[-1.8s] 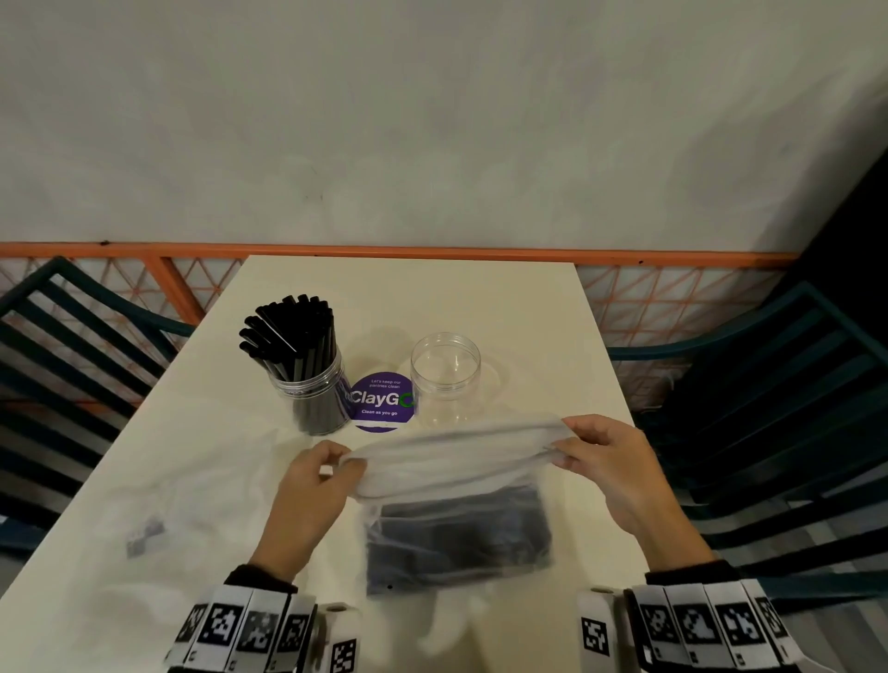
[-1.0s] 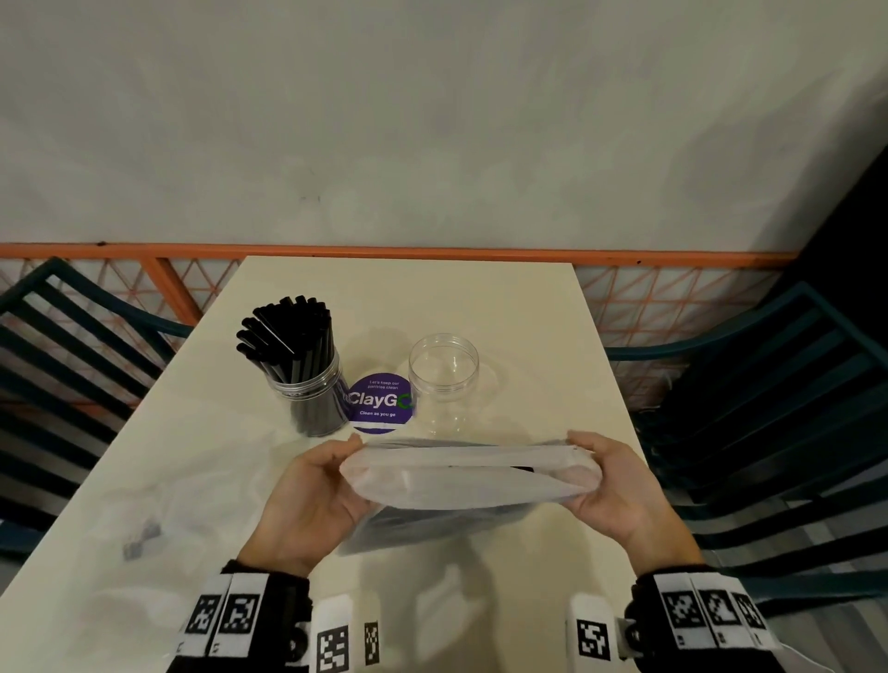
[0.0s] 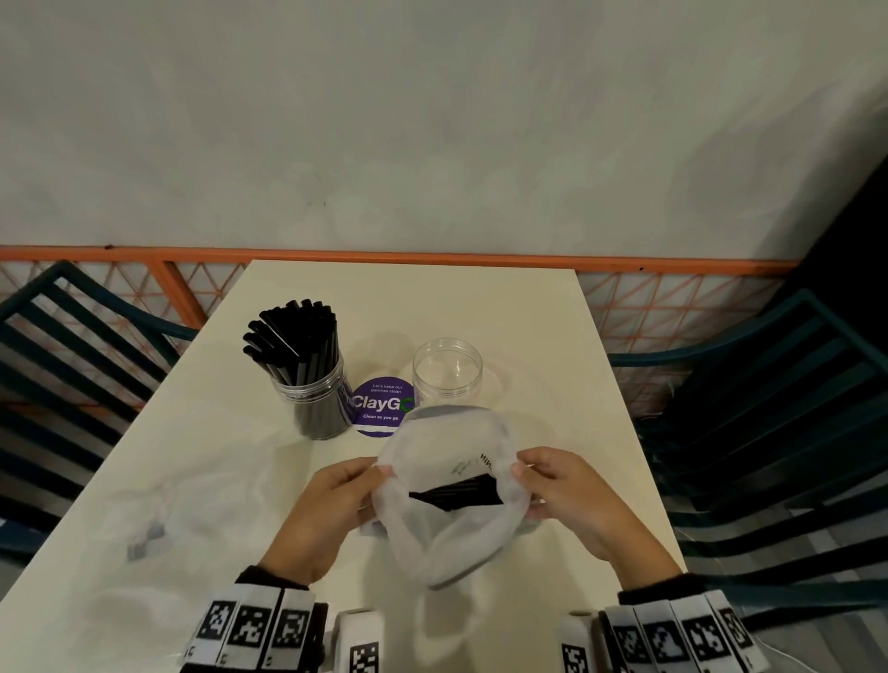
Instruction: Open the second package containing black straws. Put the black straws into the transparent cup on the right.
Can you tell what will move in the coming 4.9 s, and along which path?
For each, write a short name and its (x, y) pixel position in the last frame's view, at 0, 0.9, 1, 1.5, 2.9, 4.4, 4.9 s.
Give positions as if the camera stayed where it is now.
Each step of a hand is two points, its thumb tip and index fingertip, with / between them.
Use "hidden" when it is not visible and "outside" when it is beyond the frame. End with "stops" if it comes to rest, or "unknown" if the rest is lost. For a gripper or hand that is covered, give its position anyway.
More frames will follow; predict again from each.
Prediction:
frosted white plastic bag: (450, 497) (452, 507) (457, 503) (455, 500) (468, 517) (480, 508) (467, 516)
bunch of thin black straws: (455, 494) (451, 543) (458, 538) (455, 493) (465, 514) (438, 511) (463, 516)
left hand: (388, 469)/(403, 470) (387, 500)/(357, 452) (365, 492)/(339, 462) (376, 502)/(361, 472) (381, 519)/(377, 505) (404, 500)/(430, 468) (399, 521)/(401, 453)
right hand: (513, 462)/(502, 463) (550, 473)/(544, 464) (558, 466)/(552, 467) (541, 472)/(544, 465) (564, 496)/(533, 500) (426, 525)/(413, 496) (447, 485)/(451, 515)

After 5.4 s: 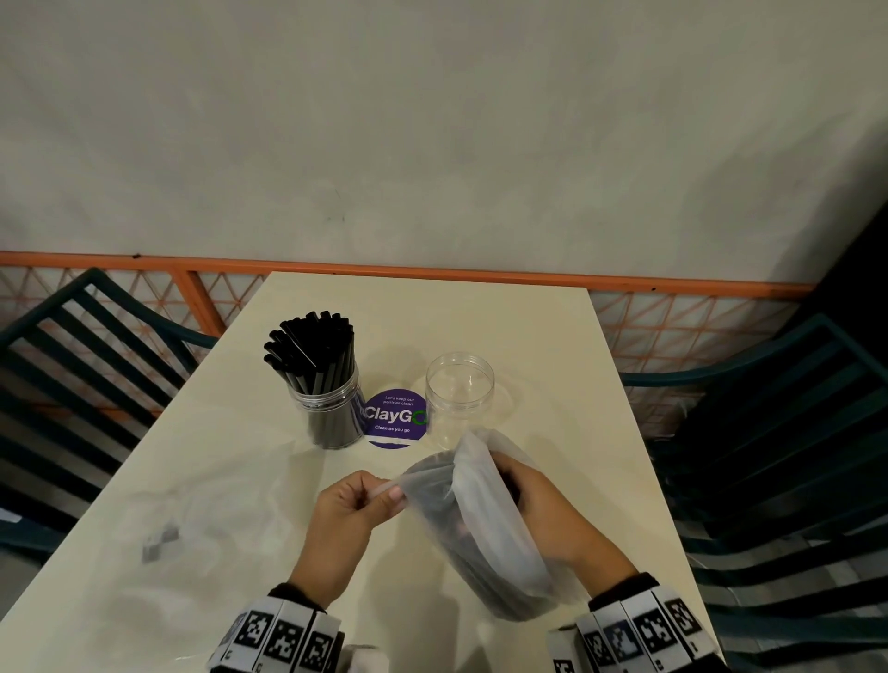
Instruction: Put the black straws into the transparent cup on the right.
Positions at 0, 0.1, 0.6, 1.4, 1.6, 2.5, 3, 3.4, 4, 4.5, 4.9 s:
frosted white plastic bag: (483, 527) (481, 527) (484, 517) (455, 529) (461, 523) (442, 531) (458, 521) (456, 532) (473, 514) (460, 495) (477, 494)
bunch of thin black straws: (488, 534) (497, 521) (507, 510) (480, 499) (492, 495) (485, 499) (486, 482) (465, 476) (463, 452) (456, 430) (474, 431)
left hand: (399, 493)/(392, 506) (398, 487)/(391, 503) (417, 479)/(419, 491) (409, 469)/(431, 461) (424, 477)/(426, 452) (431, 483)/(417, 480) (418, 506)/(424, 454) (412, 485)/(394, 472) (419, 490)/(405, 468) (439, 480)/(415, 468) (465, 496)/(471, 477)
right hand: (475, 475)/(458, 470) (466, 488)/(463, 448) (480, 488)/(487, 454) (452, 575)/(477, 442) (458, 542)/(489, 432) (454, 564)/(460, 470) (479, 526)/(484, 459) (502, 579)/(489, 496) (520, 502)/(527, 497) (477, 503)/(500, 491) (498, 484)/(508, 478)

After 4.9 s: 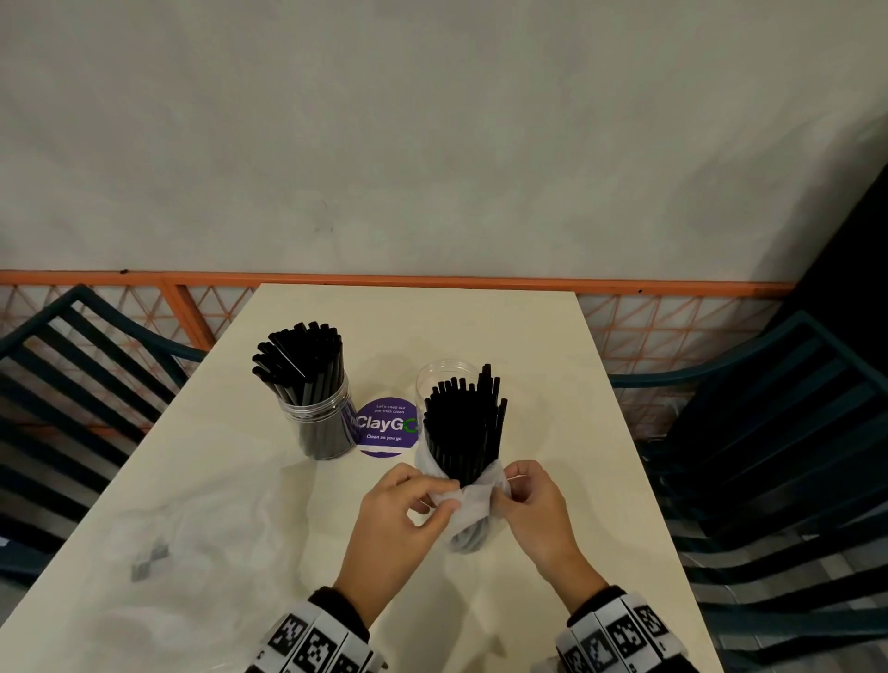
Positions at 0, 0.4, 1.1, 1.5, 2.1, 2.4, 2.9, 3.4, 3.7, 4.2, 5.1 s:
frosted white plastic bag: (468, 500) (462, 505) (485, 524) (481, 528) (475, 522) (510, 505) (566, 301) (510, 283) (460, 328) (449, 328) (386, 334)
bunch of thin black straws: (463, 437) (453, 436) (488, 457) (483, 463) (483, 475) (487, 460) (490, 340) (454, 350) (449, 363) (444, 380) (444, 380)
left hand: (455, 502)/(461, 483) (457, 512)/(441, 495) (504, 450)/(490, 418) (512, 467)/(506, 443) (514, 439)/(523, 417) (497, 422)/(507, 394) (508, 390)/(447, 320) (483, 377)/(435, 354) (464, 413)/(410, 344) (412, 367)/(406, 339) (261, 360)/(253, 367)
right hand: (488, 489)/(498, 483) (475, 500)/(486, 466) (484, 515)/(481, 487) (486, 515)/(481, 498) (481, 505)/(487, 504) (525, 493)/(519, 473) (536, 323)/(528, 304) (455, 312)/(455, 320) (436, 380)/(435, 387) (471, 380)/(450, 383) (489, 319)/(505, 321)

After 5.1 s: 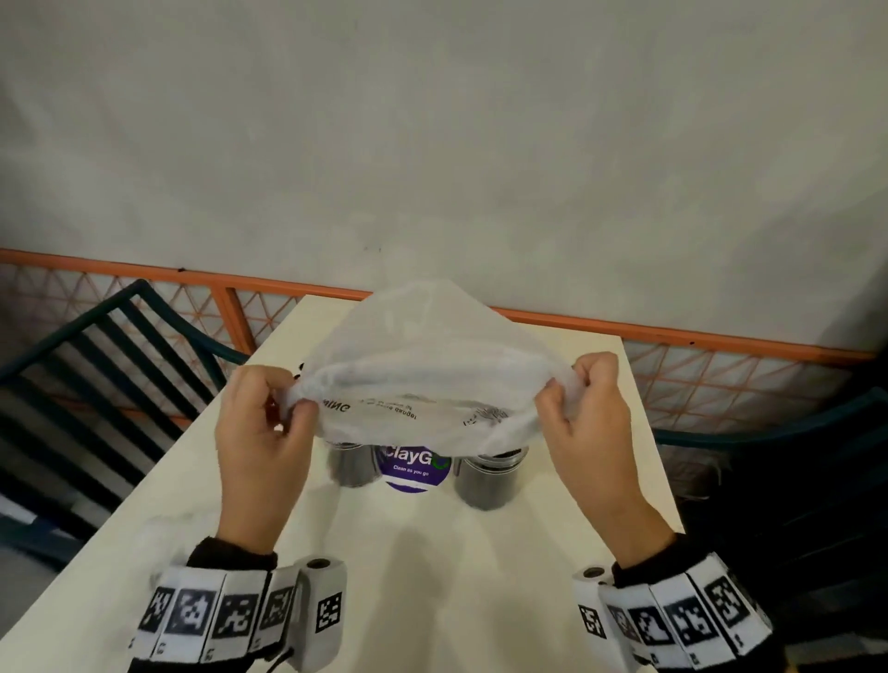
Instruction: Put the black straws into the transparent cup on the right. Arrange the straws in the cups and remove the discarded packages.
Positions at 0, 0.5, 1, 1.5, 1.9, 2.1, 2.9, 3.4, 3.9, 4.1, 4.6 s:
frosted white plastic bag: (430, 372) (367, 522) (320, 532) (263, 580) (268, 523) (261, 577) (260, 597) (194, 558) stops
bunch of thin black straws: (490, 465) (490, 465) (490, 465) (490, 465) (490, 465) (490, 465) (490, 465) (490, 465) (492, 401) (496, 396) (497, 409)
left hand: (308, 397)/(300, 406) (280, 552)/(288, 531) (134, 596)/(86, 615) (57, 595)/(84, 581) (24, 610)/(4, 598) (60, 650)/(57, 624) (124, 653)/(170, 585) (358, 511)/(369, 476) (516, 430)/(470, 372) (525, 419)/(489, 362) (515, 443)/(497, 385)
right hand: (546, 377)/(565, 383) (437, 477)/(428, 498) (386, 554)/(375, 549) (258, 594)/(266, 571) (303, 563)/(278, 559) outside/(220, 550) (201, 628)/(226, 614) (507, 509)/(502, 494) (481, 437)/(512, 364) (469, 416)/(499, 365) (469, 420)/(482, 391)

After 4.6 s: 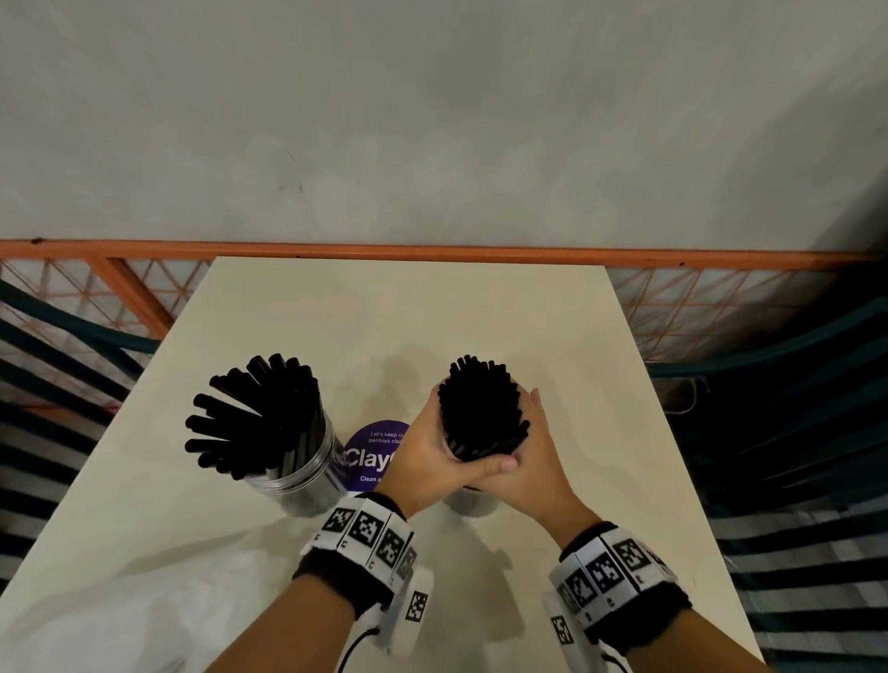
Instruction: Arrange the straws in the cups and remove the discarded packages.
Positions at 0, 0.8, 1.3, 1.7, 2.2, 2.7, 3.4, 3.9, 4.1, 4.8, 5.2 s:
bunch of thin black straws: (481, 412) (510, 410) (486, 412) (486, 413) (487, 412) (480, 413) (486, 424) stops
left hand: (511, 461)/(479, 384) (551, 456)/(507, 366) (515, 466)/(473, 369) (519, 458)/(476, 363) (522, 466)/(483, 366) (516, 448)/(480, 383) (477, 533)/(415, 401) (269, 506)/(184, 480) (261, 510)/(175, 412) (263, 471)/(229, 359) (288, 455)/(254, 365)
right hand: (447, 440)/(459, 390) (469, 429)/(479, 402) (454, 460)/(492, 379) (453, 455)/(480, 381) (445, 442)/(475, 376) (448, 448)/(459, 391) (476, 523)/(540, 418) (382, 548)/(387, 521) (285, 520)/(345, 412) (234, 479)/(314, 364) (224, 449)/(238, 374)

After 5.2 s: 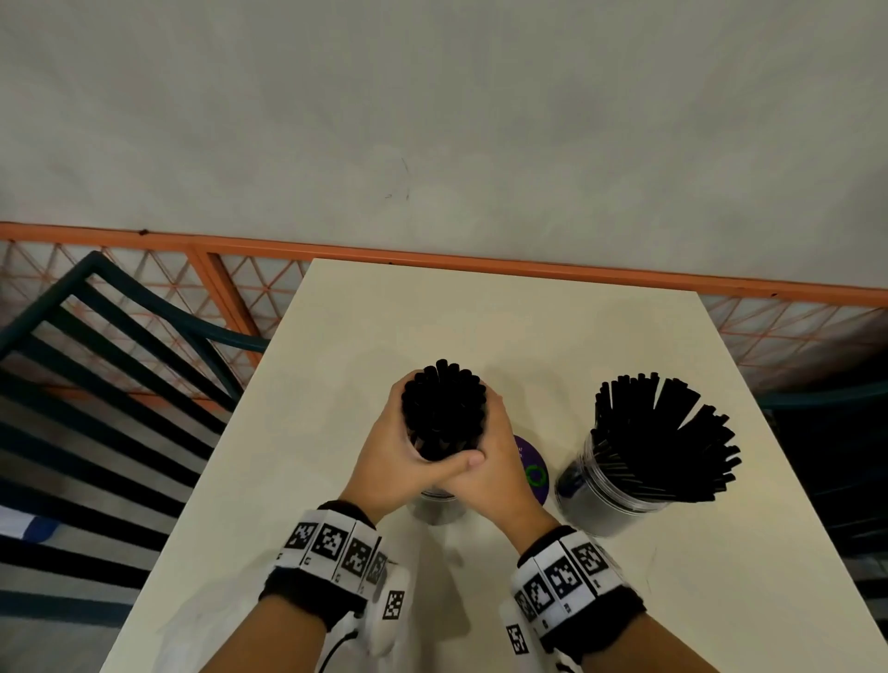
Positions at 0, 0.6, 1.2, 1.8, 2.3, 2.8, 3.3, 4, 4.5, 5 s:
frosted white plastic bag: (208, 617) (208, 617) (208, 617) (310, 622) (360, 606) (391, 627) outside (328, 609) (313, 655) (323, 642)
bunch of thick black straws: (444, 412) (440, 413) (443, 424) stops
left hand: (483, 463)/(441, 371) (480, 463)/(437, 387) (451, 519)/(386, 379) (204, 647)/(147, 619) outside outside outside outside outside outside
right hand: (412, 451)/(441, 380) (414, 454)/(431, 388) (423, 504)/(488, 394) (382, 646)/(416, 636) outside outside/(467, 672) outside outside outside outside

